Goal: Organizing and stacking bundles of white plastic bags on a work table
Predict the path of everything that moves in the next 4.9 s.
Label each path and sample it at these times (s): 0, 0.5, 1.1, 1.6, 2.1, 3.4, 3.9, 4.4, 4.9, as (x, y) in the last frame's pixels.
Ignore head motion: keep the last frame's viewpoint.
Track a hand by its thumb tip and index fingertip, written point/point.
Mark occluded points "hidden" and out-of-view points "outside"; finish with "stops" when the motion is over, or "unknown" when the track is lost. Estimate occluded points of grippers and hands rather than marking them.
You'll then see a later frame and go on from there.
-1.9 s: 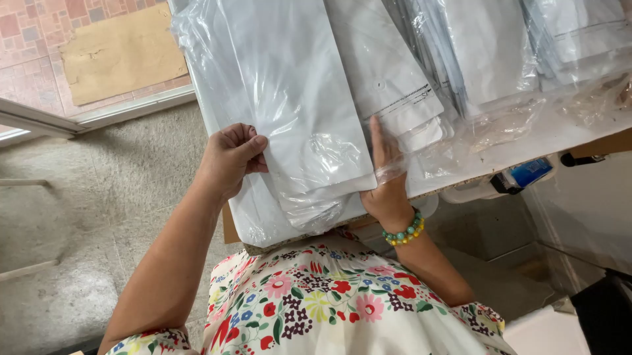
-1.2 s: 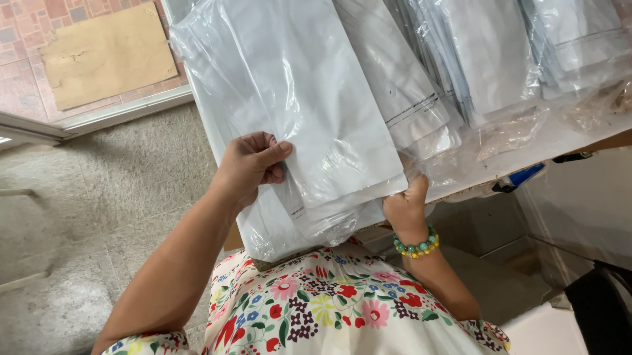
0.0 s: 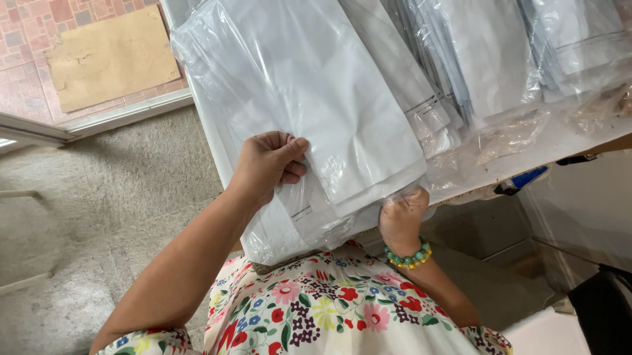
left hand: (306, 139)/(300, 151) (296, 140)/(293, 130) (294, 145)/(291, 123) (291, 143)/(280, 116) (290, 142)/(279, 114) (296, 145)/(284, 114) (299, 138)/(283, 107) (250, 102)/(238, 74) (227, 12)/outside
right hand: (380, 186)/(379, 191) (388, 175)/(388, 172) (372, 178)/(378, 168) (375, 176)/(377, 187) (375, 176)/(371, 198) (401, 165)/(400, 185) (392, 170)/(395, 177) (403, 185)/(402, 181) (391, 174)/(402, 182)

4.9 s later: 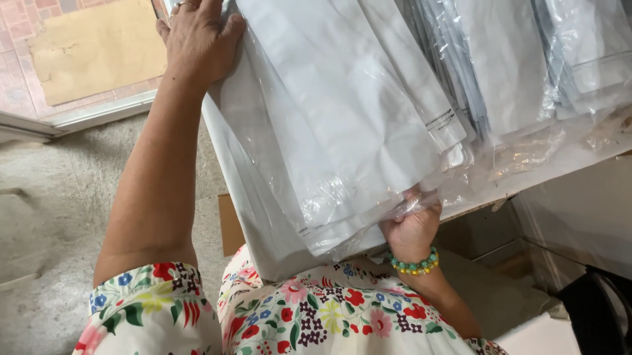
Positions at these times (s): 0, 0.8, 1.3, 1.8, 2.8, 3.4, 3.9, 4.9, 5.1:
large clear-wrapped bundle of white plastic bags: (328, 116) (325, 113) (326, 111) (314, 110) (330, 109) (328, 122) (327, 117) (319, 111) (319, 112)
left hand: (235, 17)/outside (230, 14)/(226, 24) (221, 17)/(232, 11) (227, 8)/(244, 10) (306, 103)/(278, 51) (324, 184)/(293, 138) (325, 181)/(293, 135) (315, 159)/(287, 106) (315, 158)/(285, 102)
right hand: (400, 188)/(412, 196) (407, 192)/(414, 185) (415, 198)/(423, 176) (394, 224)/(400, 202) (397, 196)/(417, 179) (402, 227)/(404, 223) (396, 228)/(401, 223) (366, 213)/(358, 205) (361, 212)/(358, 201)

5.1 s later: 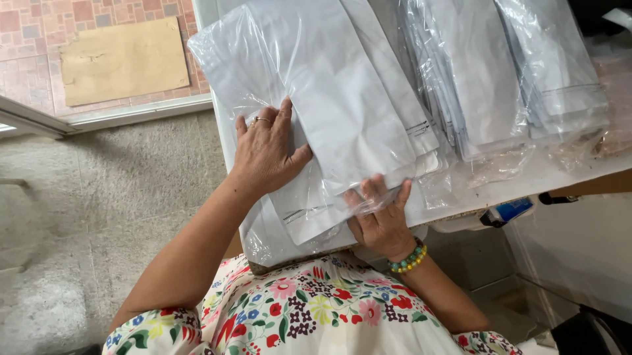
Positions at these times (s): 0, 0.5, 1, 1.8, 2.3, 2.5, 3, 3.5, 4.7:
large clear-wrapped bundle of white plastic bags: (316, 108) (316, 105) (324, 100) (324, 99) (316, 95) (311, 95) (293, 98) (296, 104) (294, 97)
left hand: (310, 150)/(287, 99) (307, 138)/(287, 85) (324, 120)/(300, 61) (343, 230)/(375, 175) (290, 184)/(311, 169) (333, 240)/(348, 234) (329, 214)/(299, 173) (324, 201)/(278, 160) (322, 198)/(284, 141)
right hand: (349, 204)/(345, 190) (345, 199)/(359, 181) (345, 215)/(371, 186) (364, 203)/(377, 178) (357, 206)/(360, 198) (346, 173)/(350, 171) (320, 194)/(323, 194) (321, 203)/(335, 185) (388, 134)/(394, 109)

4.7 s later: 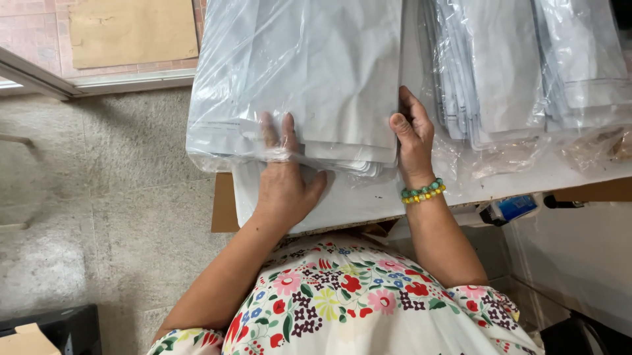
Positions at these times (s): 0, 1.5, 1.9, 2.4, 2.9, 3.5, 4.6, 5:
large clear-wrapped bundle of white plastic bags: (301, 64) (313, 65) (314, 59) (316, 56) (316, 64) (320, 70) (319, 69) (315, 71)
left hand: (321, 174)/(286, 109) (275, 172)/(282, 168) (283, 170)/(288, 168) (284, 167)/(287, 168) (348, 212)/(339, 202) (342, 186)/(351, 158) (356, 179)/(340, 142) (352, 176)/(326, 140)
right hand: (396, 113)/(405, 88) (325, 180)/(332, 171) (321, 171)/(324, 150) (317, 172)/(328, 144) (345, 189)/(331, 166) (347, 152)/(355, 153) (426, 108)/(418, 100) (421, 107)/(416, 102)

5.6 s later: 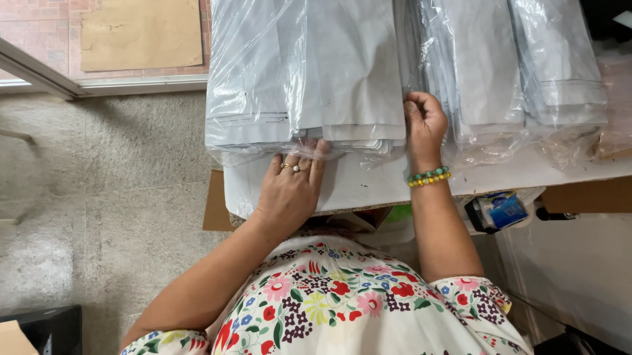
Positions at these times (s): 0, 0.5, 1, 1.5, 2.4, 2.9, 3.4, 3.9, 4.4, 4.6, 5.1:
large clear-wrapped bundle of white plastic bags: (308, 61) (302, 57) (320, 72) (330, 79) (319, 76) (320, 76) (321, 77) (324, 80) (328, 77) (327, 78) (335, 80)
left hand: (314, 175)/(324, 142) (315, 143)/(311, 142) (376, 173)/(377, 174) (256, 1)/outside outside outside outside outside outside outside outside
right hand: (408, 100)/(406, 97) (317, 174)/(310, 160) (334, 186)/(345, 169) (320, 190)/(349, 159) (313, 179)/(329, 144) (316, 184)/(346, 145) (326, 170)/(343, 149) (334, 172)/(348, 155) (335, 172)/(354, 150) (336, 175)/(356, 153) (346, 163)/(353, 158)

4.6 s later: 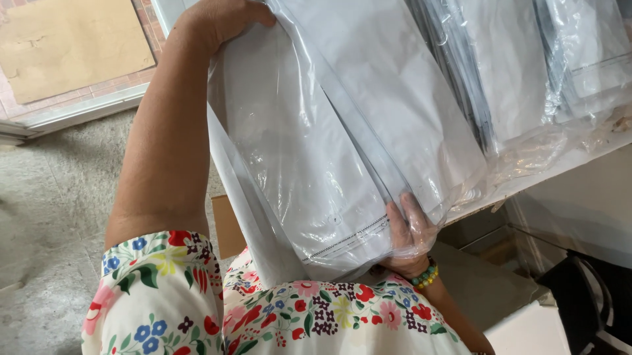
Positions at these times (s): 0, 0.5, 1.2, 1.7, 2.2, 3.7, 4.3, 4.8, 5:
large clear-wrapped bundle of white plastic bags: (341, 126) (349, 125) (341, 130) (327, 143) (342, 139) (344, 143) (340, 138) (336, 124) (338, 122)
left hand: (271, 21)/(264, 20) (289, 13)/outside (284, 28)/(269, 24) (283, 36)/(268, 31) (276, 39)/(267, 46) (287, 40)/(272, 49) (282, 28)/(256, 16) (263, 21)/(229, 3) (255, 23)/(231, 4)
right hand: (373, 232)/(391, 205) (379, 214)/(388, 211) (381, 255)/(378, 221) (395, 272)/(403, 258) (400, 244)/(423, 213) (398, 257)/(386, 209) (387, 234)/(386, 208) (402, 200)/(381, 171) (425, 180)/(389, 174)

